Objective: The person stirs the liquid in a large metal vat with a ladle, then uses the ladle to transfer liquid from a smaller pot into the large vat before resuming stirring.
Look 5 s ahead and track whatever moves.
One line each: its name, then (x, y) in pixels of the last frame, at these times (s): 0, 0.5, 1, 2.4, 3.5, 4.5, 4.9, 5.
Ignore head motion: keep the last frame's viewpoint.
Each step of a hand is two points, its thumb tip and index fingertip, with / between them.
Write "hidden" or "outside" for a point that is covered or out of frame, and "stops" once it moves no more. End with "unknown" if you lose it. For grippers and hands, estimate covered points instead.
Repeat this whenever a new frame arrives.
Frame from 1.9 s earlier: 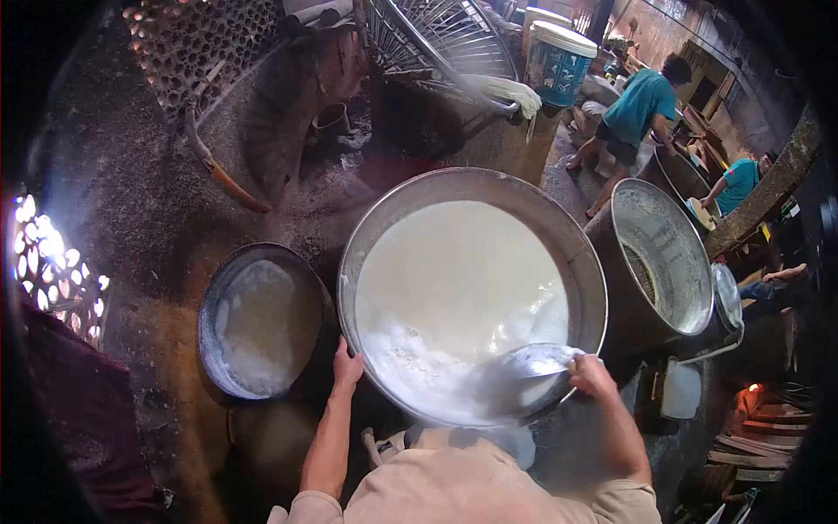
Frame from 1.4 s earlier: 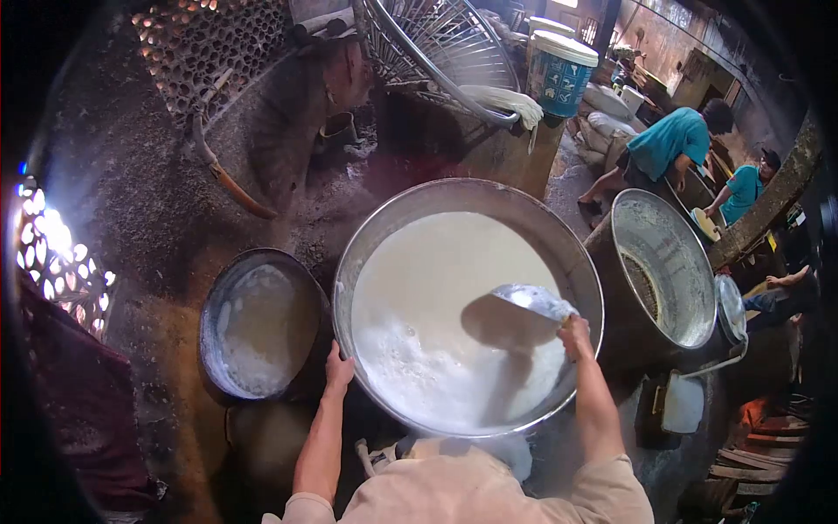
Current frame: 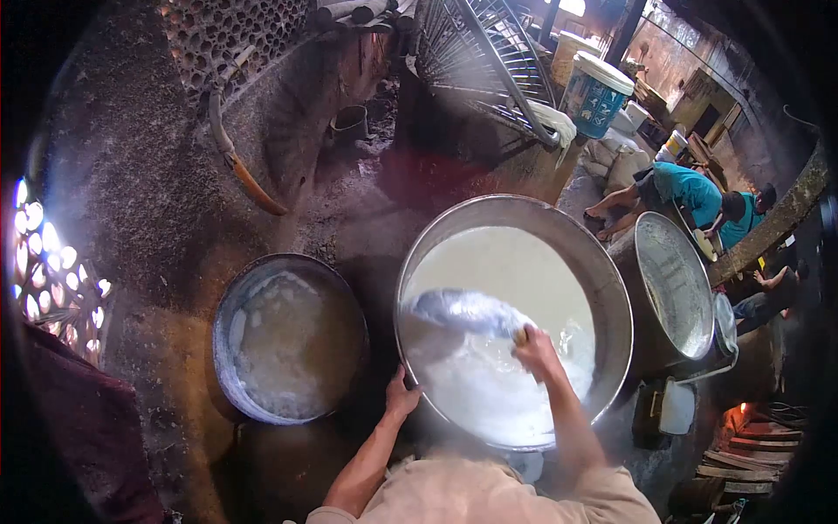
wide metal ladle: (465, 312) (472, 336) (529, 386) (502, 371) (466, 318) (578, 391) (581, 316) (569, 325)
right hand: (516, 345)/(519, 336) (508, 344)/(506, 341) (555, 392)/(555, 388) (537, 391)/(538, 387) (503, 331)/(498, 323) (615, 393)/(615, 390) (608, 345)/(611, 336) (596, 348)/(598, 341)

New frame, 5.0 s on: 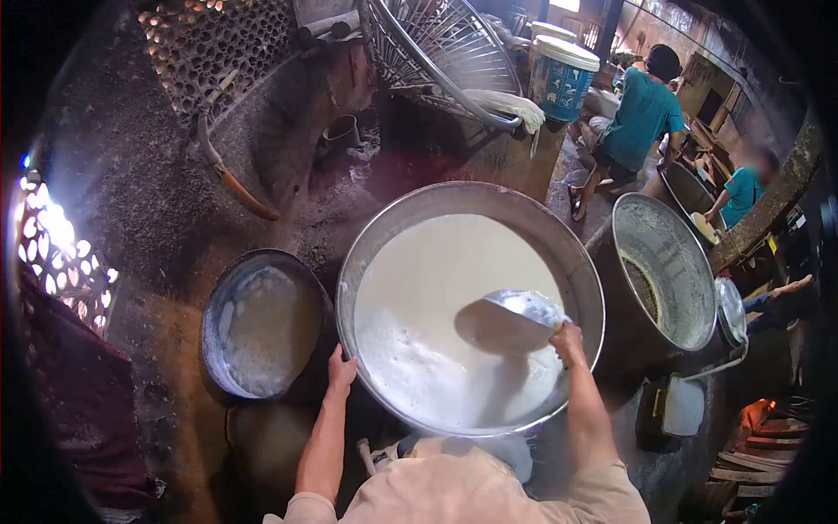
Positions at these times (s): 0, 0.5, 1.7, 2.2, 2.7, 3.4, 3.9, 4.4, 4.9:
wide metal ladle: (524, 309) (457, 349) (404, 301) (464, 364) (524, 376) (492, 328) (426, 362) (397, 314) (417, 317)
right hand: (556, 334)/(559, 326) (489, 375)/(495, 369) (438, 309)/(435, 303) (489, 376)/(483, 368) (571, 389)/(572, 380) (524, 347)/(528, 348) (464, 392)/(470, 391) (445, 343)/(454, 334) (452, 324)/(450, 317)

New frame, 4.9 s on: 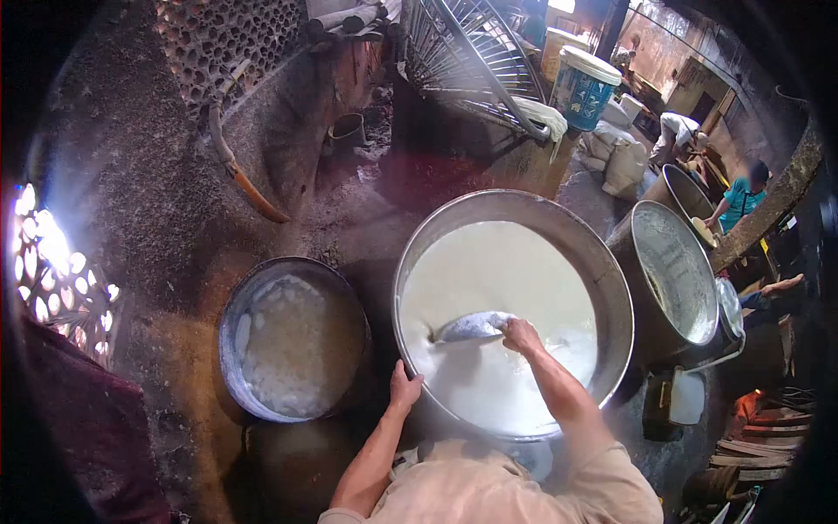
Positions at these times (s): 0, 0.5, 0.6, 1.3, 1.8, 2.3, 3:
wide metal ladle: (471, 327) (528, 377) (538, 385) (582, 305) (522, 349) (473, 377) (466, 306)
right hand: (508, 332)/(503, 326) (554, 384)/(551, 379) (568, 391)/(566, 385) (613, 333)/(614, 327) (552, 369)/(554, 365) (514, 403)/(518, 399) (502, 313)/(499, 307)

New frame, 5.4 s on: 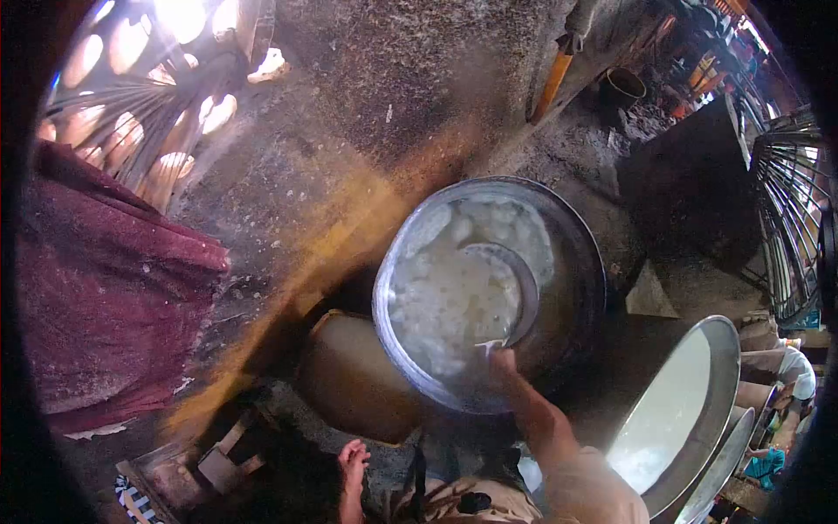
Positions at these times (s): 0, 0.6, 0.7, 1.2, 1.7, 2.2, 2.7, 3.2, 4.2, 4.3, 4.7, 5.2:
wide metal ladle: (487, 296) (493, 331) (528, 350) (666, 438) (653, 450) (647, 452) (651, 403) (541, 272) (587, 374) (625, 401) (668, 448) (649, 451)
left hand: (362, 443)/(357, 437) (382, 423)/(379, 413) (402, 419)/(399, 409) (568, 438)/(563, 423) (608, 440)/(600, 430) (604, 439)/(595, 437) (566, 430)/(559, 417) (359, 423)/(355, 415) (453, 429)/(452, 417) (499, 433)/(499, 422) (600, 444)/(595, 426) (599, 439)/(595, 432)
right hand: (495, 344)/(491, 350) (509, 409)/(510, 410) (544, 429)/(544, 429) (644, 494)/(643, 496) (623, 490)/(624, 490) (608, 477)/(608, 479) (604, 472)/(604, 476) (566, 312)/(557, 313) (589, 449)/(589, 448) (619, 468)/(619, 468) (639, 496)/(637, 498) (616, 486)/(617, 486)

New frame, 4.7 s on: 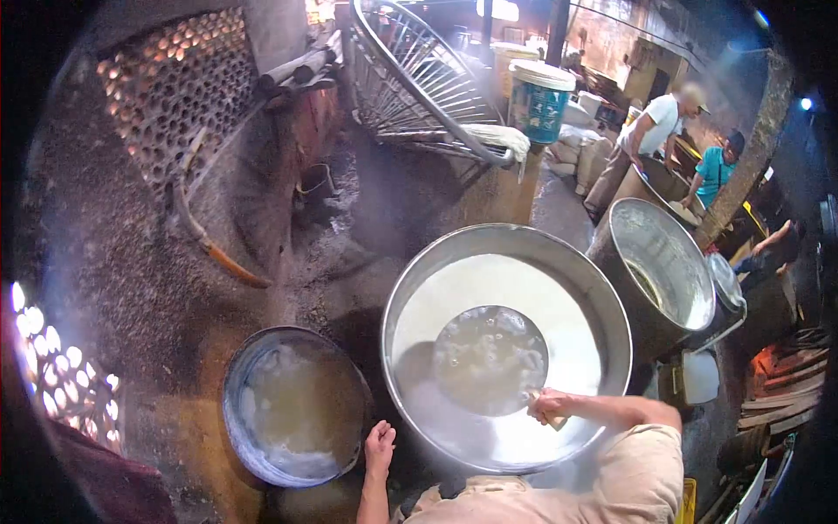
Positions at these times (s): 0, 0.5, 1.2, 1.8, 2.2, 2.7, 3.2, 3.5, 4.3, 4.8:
wide metal ladle: (490, 360) (522, 367) (452, 367) (288, 356) (311, 421) (280, 419) (421, 377) (494, 368) (521, 369) (576, 343)
left hand: (390, 426)/(384, 419) (407, 422)/(403, 420) (389, 428)/(385, 423) (282, 513)/(283, 511) outside (283, 518)/(284, 516) (349, 450)/(347, 441) (406, 424)/(395, 416) (411, 423)/(408, 416) (412, 420)/(405, 415)
right hand: (528, 409)/(530, 411) (530, 416)/(532, 415) (442, 422)/(445, 426) (324, 369)/(327, 369) (341, 442)/(342, 446) (320, 450)/(322, 452) (479, 420)/(481, 419) (532, 413)/(535, 413) (542, 412)/(543, 410) (606, 375)/(608, 372)

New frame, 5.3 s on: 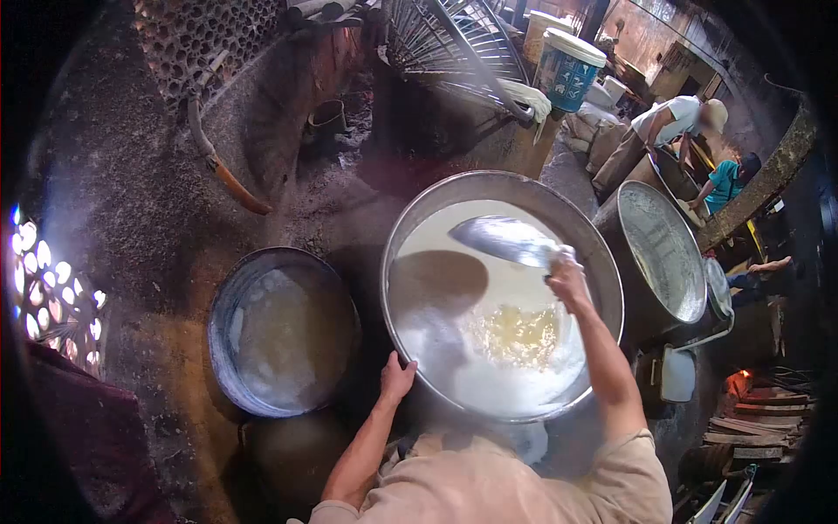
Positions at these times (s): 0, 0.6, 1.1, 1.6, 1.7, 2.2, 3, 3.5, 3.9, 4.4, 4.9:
wide metal ladle: (505, 241) (443, 289) (499, 345) (566, 357) (576, 348) (565, 286) (472, 349) (450, 283) (446, 291) (505, 346) (572, 349)
right hand: (551, 273)/(555, 269) (478, 296)/(479, 291) (528, 348)/(527, 342) (605, 357)/(604, 354) (620, 344)/(621, 342) (594, 309)/(595, 303) (512, 374)/(514, 373) (508, 311)/(511, 304) (483, 296)/(484, 291) (537, 353)/(535, 347) (615, 351)/(613, 347)

